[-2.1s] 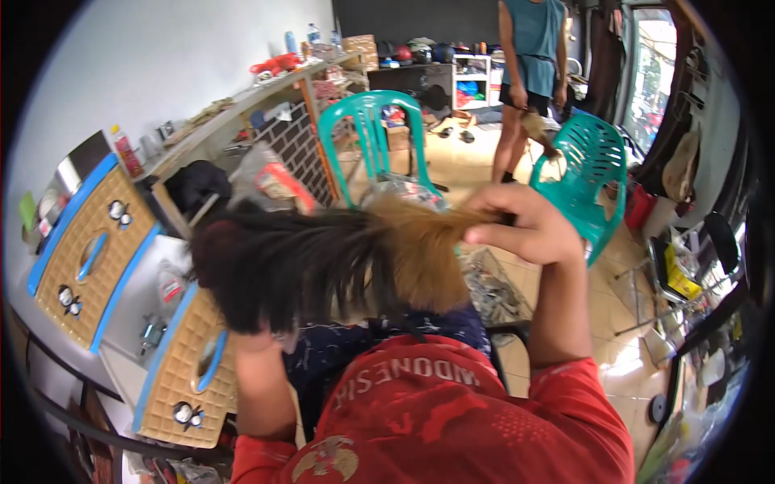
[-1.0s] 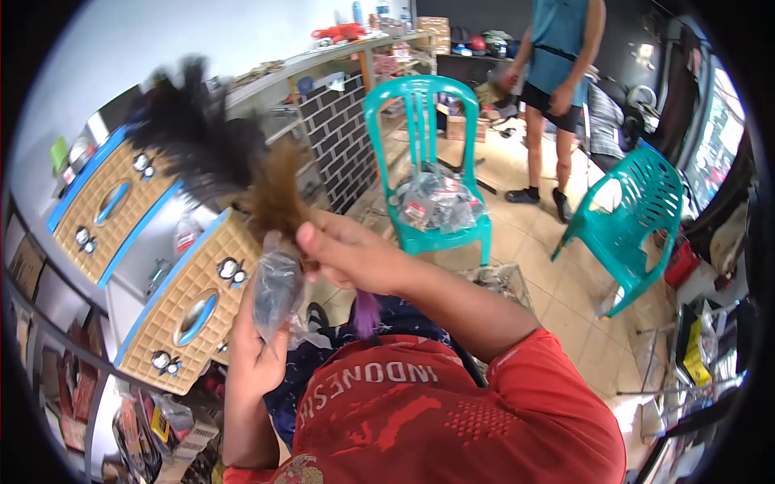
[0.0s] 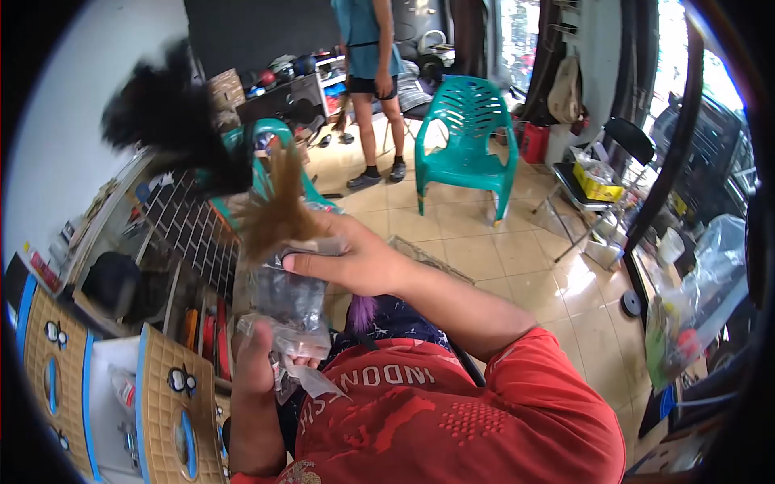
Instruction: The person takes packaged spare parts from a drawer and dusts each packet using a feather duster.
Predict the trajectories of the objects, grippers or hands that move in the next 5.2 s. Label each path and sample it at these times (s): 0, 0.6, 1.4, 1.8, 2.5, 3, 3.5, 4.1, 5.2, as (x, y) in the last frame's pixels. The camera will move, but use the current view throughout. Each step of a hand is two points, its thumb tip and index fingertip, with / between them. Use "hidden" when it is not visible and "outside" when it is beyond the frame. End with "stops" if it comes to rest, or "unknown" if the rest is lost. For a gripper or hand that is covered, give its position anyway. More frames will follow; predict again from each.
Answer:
black and brown feather duster: (230, 169) (228, 230) (194, 335) (156, 294) (181, 305) (207, 227) (265, 214) (265, 195) (208, 325)
bunch of clear plastic spare-part packets: (288, 309) (214, 303) (141, 305) (168, 392) (182, 405) (185, 341) (202, 302) (208, 291) (146, 370)
left hand: (257, 327)/(303, 324) (193, 284)/(209, 283) (173, 366)/(168, 344) (169, 401)/(167, 380) (172, 399)/(159, 379) (183, 345)/(182, 319) (195, 307)/(206, 289) (203, 300)/(215, 289) (171, 398)/(157, 376)
right hand: (294, 259)/(276, 231) (312, 254)/(335, 253) (267, 275)/(273, 271) (241, 263)/(245, 259) (257, 256)/(249, 255) (315, 236)/(310, 233) (368, 234)/(368, 224) (369, 234)/(370, 227) (273, 253)/(257, 246)

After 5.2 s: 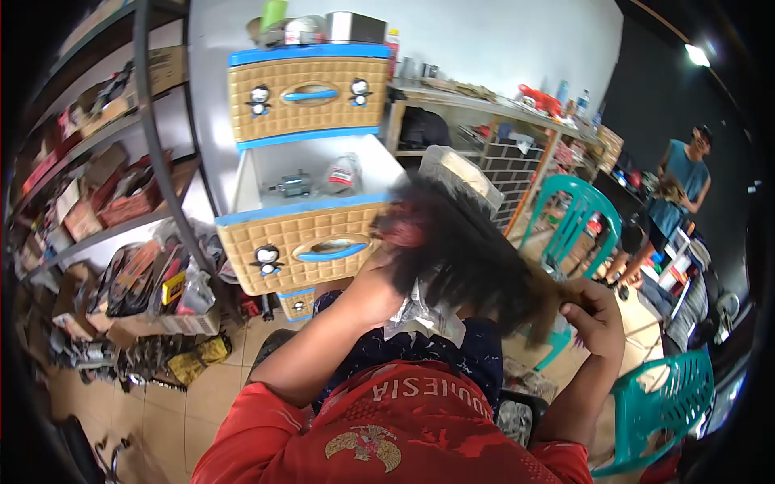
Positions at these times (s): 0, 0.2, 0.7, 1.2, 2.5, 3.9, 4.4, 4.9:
black and brown feather duster: (482, 266) (513, 205) (471, 213) (470, 280) (538, 205) (519, 235) (460, 265) (489, 237)
bunch of clear plastic spare-part packets: (442, 224) (418, 242) (388, 261) (425, 207) (552, 248) (472, 212) (445, 211) (410, 253)
left hand: (427, 255)/(438, 235) (417, 255)/(433, 239) (392, 265)/(408, 244) (412, 257)/(425, 234) (520, 277)/(528, 285) (473, 267)/(480, 263) (415, 244)/(430, 237) (413, 247)/(420, 230)
right hand: (565, 307)/(564, 290) (565, 291)/(566, 271) (551, 278)/(546, 261) (557, 296)/(554, 276) (538, 339)/(557, 292) (560, 349)/(543, 281) (558, 298)/(553, 281) (567, 300)/(563, 284)

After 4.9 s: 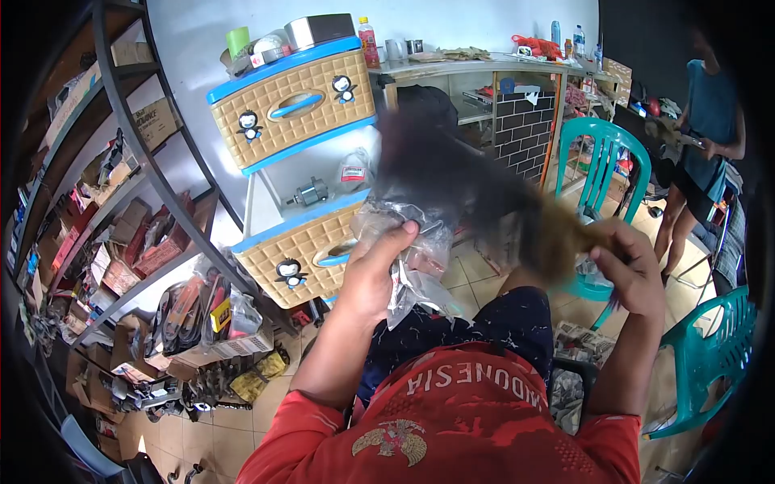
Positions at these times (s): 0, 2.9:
black and brown feather duster: (490, 206) (624, 273)
bunch of clear plastic spare-part packets: (406, 242) (472, 244)
left hand: (405, 236)/(412, 216) (472, 224)/(479, 219)
right hand: (592, 261)/(584, 243) (655, 352)/(658, 333)

